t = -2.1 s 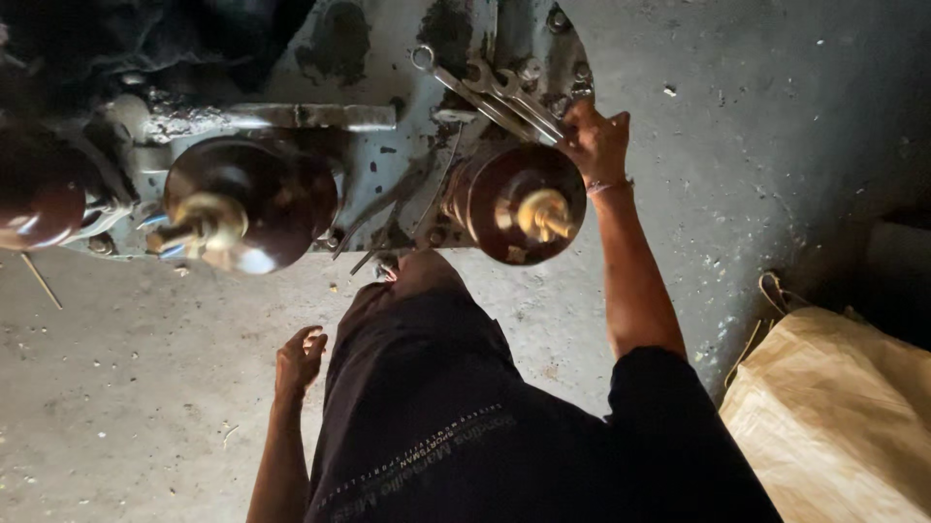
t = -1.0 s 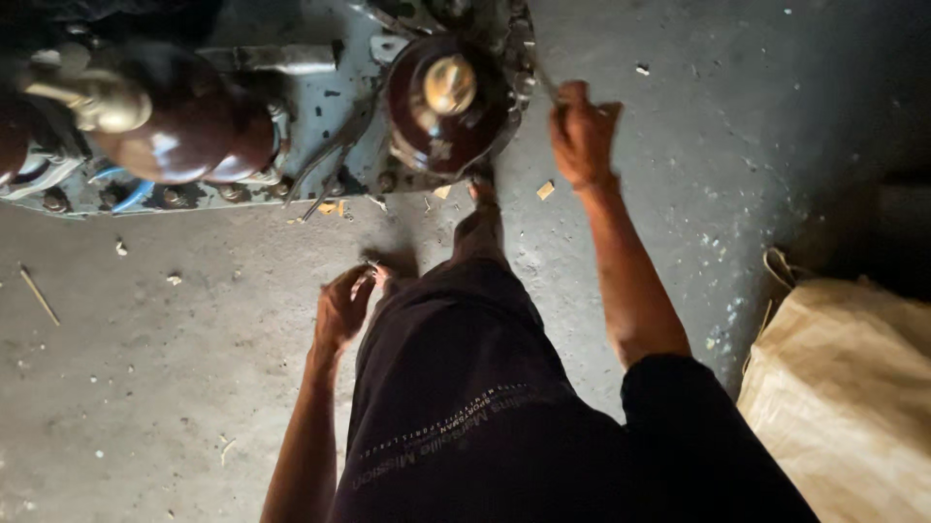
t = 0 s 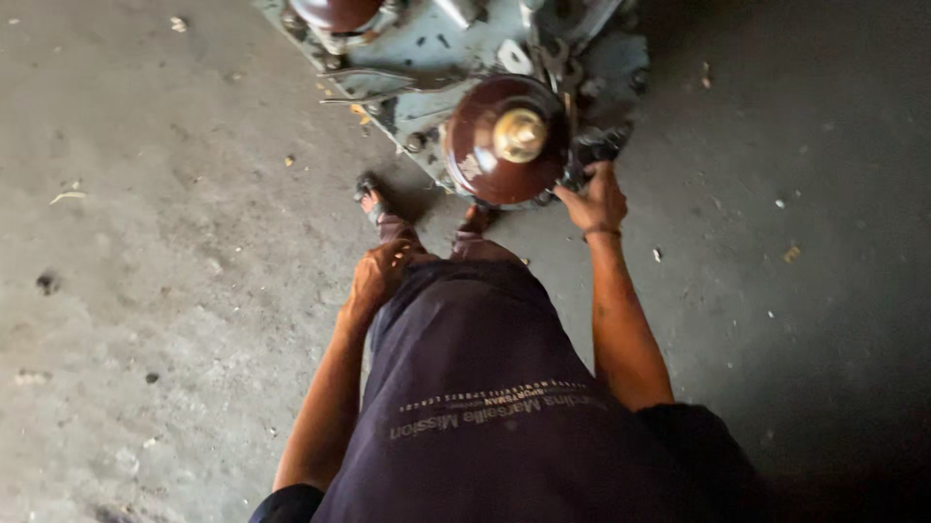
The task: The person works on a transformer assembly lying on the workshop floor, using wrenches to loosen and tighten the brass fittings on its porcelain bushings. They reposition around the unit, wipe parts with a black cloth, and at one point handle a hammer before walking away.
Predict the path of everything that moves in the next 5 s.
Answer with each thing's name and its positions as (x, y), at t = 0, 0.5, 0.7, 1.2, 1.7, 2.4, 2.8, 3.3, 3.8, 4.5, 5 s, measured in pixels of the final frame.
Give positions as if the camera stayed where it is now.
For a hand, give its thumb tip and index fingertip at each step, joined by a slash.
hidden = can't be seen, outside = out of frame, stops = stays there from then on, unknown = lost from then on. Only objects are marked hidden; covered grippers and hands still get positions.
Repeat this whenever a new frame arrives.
large double open-ended steel wrench: (569, 113) (566, 129) (560, 132) (566, 135) (628, 198) (802, 133) (736, 47) (690, 10) (657, 124) (654, 4) (456, 14)
brass bushing nut: (519, 135) (519, 135) (519, 135) (519, 135) (519, 135) (519, 135) (519, 135) (527, 141) (474, 214) (483, 180) (518, 144)
left hand: (407, 252)/(409, 240) (394, 248)/(392, 233) (411, 255)/(413, 239) (433, 255)/(432, 238) (520, 185)/(482, 128) (583, 130)/(551, 63) (579, 125)/(549, 69) (587, 124)/(554, 67) (584, 118)/(555, 61) (589, 112)/(557, 55) (585, 118)/(562, 65)
right hand: (557, 183)/(591, 166) (546, 183)/(581, 169) (540, 180)/(574, 170) (543, 188)/(566, 166) (623, 213)/(606, 229) outside/(852, 139) outside/(803, 40) outside (757, 105)/(706, 137) outside (408, 40)/(453, 40)

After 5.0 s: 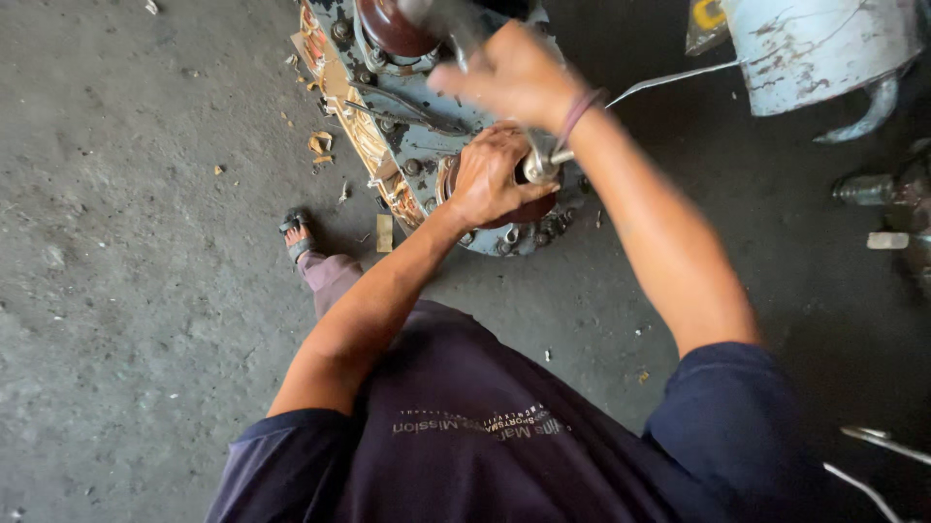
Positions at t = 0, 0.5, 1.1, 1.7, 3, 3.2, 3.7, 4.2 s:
large double open-ended steel wrench: (487, 80) (544, 251) (615, 143) (475, 86) (477, 227) (470, 91) (609, 123) (473, 229)
right hand: (446, 82)/(475, 99) (519, 227)/(527, 231) (668, 92)/(641, 132) (443, 91)/(470, 101) (437, 203)/(458, 214) (414, 101)/(474, 105) (668, 59)/(643, 104) (419, 217)/(437, 220)

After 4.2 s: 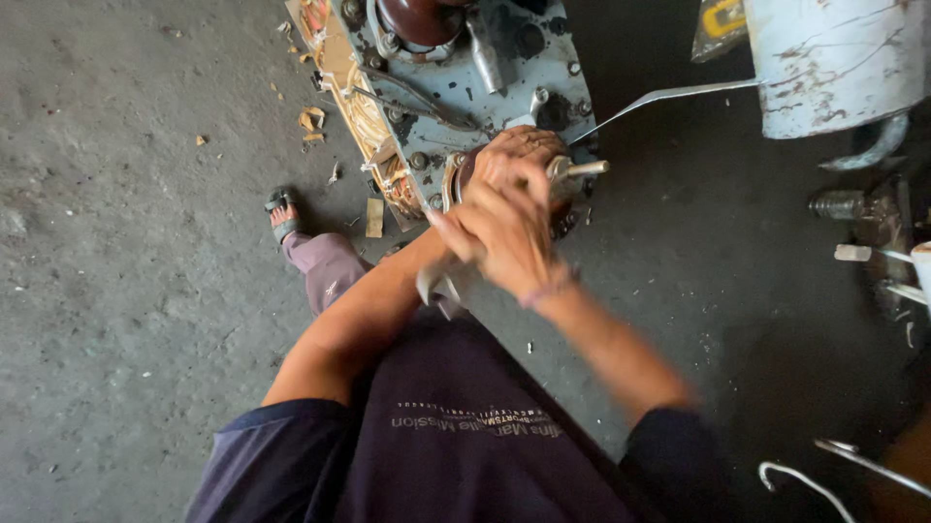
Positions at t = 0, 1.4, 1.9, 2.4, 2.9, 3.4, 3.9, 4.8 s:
large double open-ended steel wrench: (492, 235) (634, 142) (628, 127) (564, 34) outside outside (536, 118) outside
left hand: (556, 202)/(563, 163) (559, 204)/(554, 152) (514, 173)/(515, 162) (483, 24)/outside (501, 26)/outside outside outside outside
right hand: (438, 220)/(455, 224) (726, 94)/(692, 107) (684, 136)/(619, 150) outside outside outside (573, 75)/(534, 115) outside

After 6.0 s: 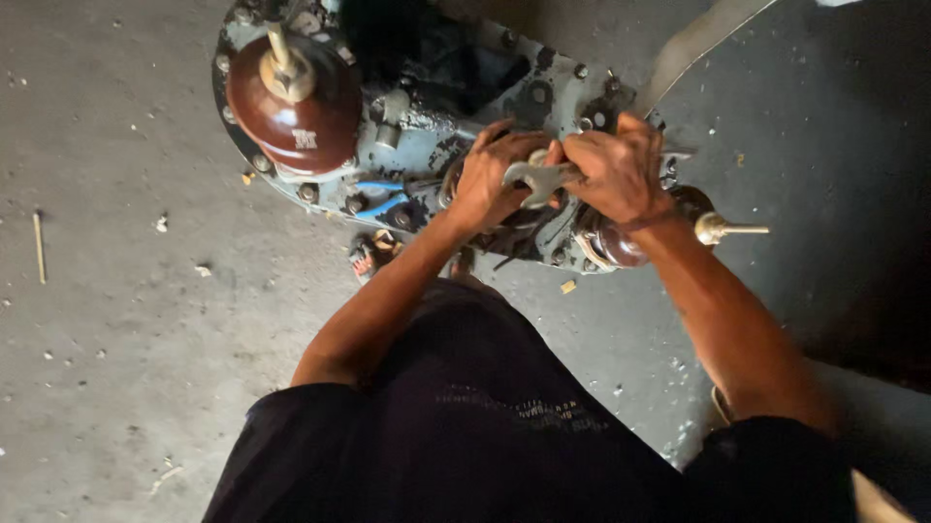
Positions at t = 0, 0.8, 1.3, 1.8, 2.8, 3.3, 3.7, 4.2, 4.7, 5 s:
large double open-ended steel wrench: (589, 171) (712, 75) (560, 46) (556, 237) (599, 61) (621, 127) (523, 247) (615, 87) (597, 253) (696, 158)
brass bushing nut: (541, 164) (541, 164) (525, 147) (544, 160) (554, 158) (555, 154) (552, 165) (568, 162) (553, 164) (554, 163)
left hand: (549, 199)/(550, 140) (540, 181)/(517, 123) (533, 175)/(502, 110) (552, 175)/(539, 123) (572, 191)/(548, 137) (569, 191)/(546, 136) (554, 184)/(549, 138) (574, 198)/(550, 140) (568, 192)/(553, 146) (568, 195)/(548, 139)
right hand: (552, 152)/(577, 165) (785, 25)/(790, 13) outside (506, 275)/(529, 267) outside/(617, 1) (680, 81)/(682, 75) (471, 238)/(484, 239) outside/(636, 39) (642, 257)/(607, 256) (838, 131)/(761, 147)

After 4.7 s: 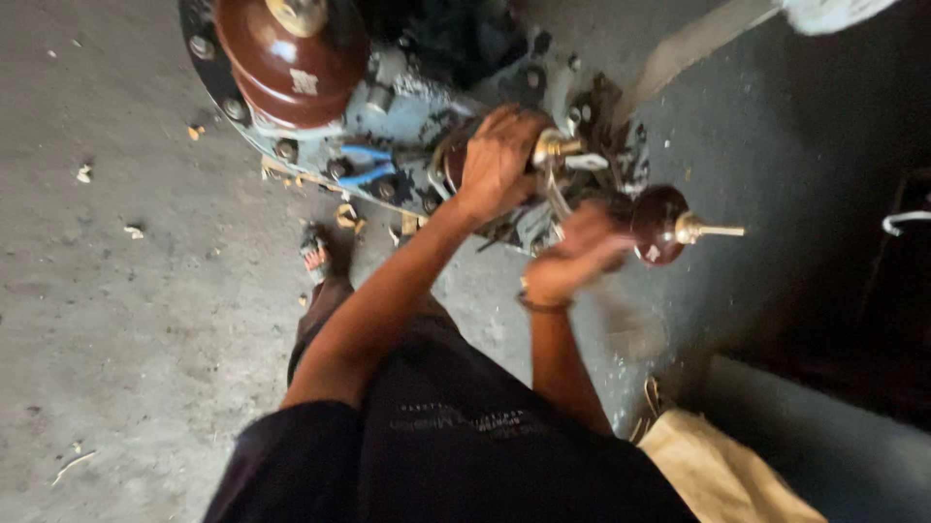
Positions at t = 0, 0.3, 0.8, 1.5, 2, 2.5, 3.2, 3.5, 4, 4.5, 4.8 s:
large double open-ended steel wrench: (585, 240) (678, 158) (576, 56) (499, 225) (622, 136) (535, 243) (566, 238) (457, 103) (556, 242) (559, 71) (588, 104)
brass bushing nut: (550, 148) (550, 148) (535, 144) (540, 148) (552, 159) (550, 156) (547, 162) (544, 162) (539, 161) (541, 155) (529, 154)
left hand: (560, 178)/(551, 130) (560, 181)/(547, 123) (548, 183)/(534, 119) (547, 178)/(543, 132) (559, 186)/(547, 131) (554, 179)/(550, 137) (547, 186)/(548, 137) (554, 186)/(546, 131) (549, 180)/(545, 135) (555, 183)/(540, 128) (546, 187)/(541, 124)
right hand: (629, 246)/(593, 243) (804, 146)/(737, 153) outside/(602, 5) (429, 251)/(455, 241) (696, 59)/(693, 45) (508, 245)/(519, 246) (605, 258)/(609, 231) (431, 117)/(487, 113) (577, 239)/(565, 234) outside/(543, 20) (644, 38)/(623, 38)

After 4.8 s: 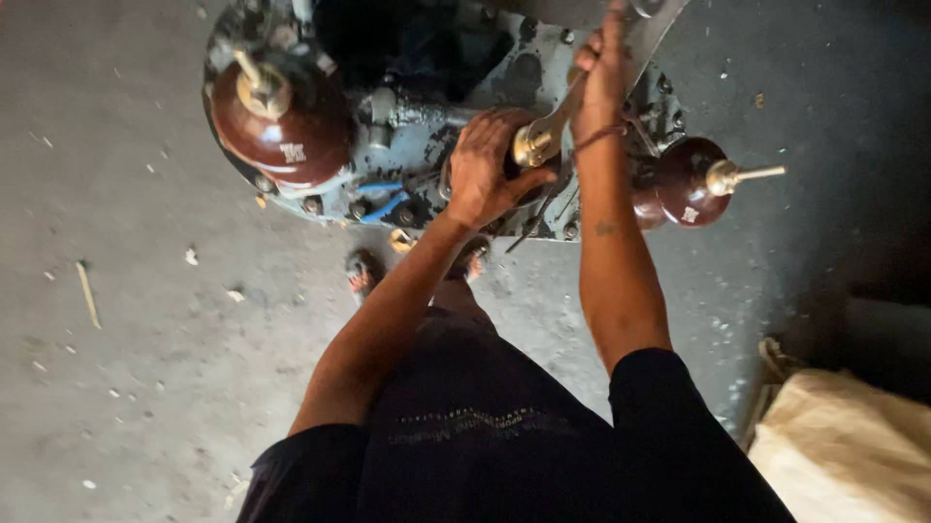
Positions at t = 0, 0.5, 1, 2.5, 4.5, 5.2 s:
large double open-ended steel wrench: (588, 76) (481, 213) (614, 114) (546, 236) hidden (609, 124)
left hand: (554, 176)/(531, 116) (551, 165)/(532, 118) (558, 170)/(532, 118) (535, 178)/(530, 129) (513, 187)/(512, 120) (527, 179)/(524, 118)
right hand: outside (419, 223)/(438, 213) (673, 48)/(654, 33) (572, 275)/(557, 273) unknown

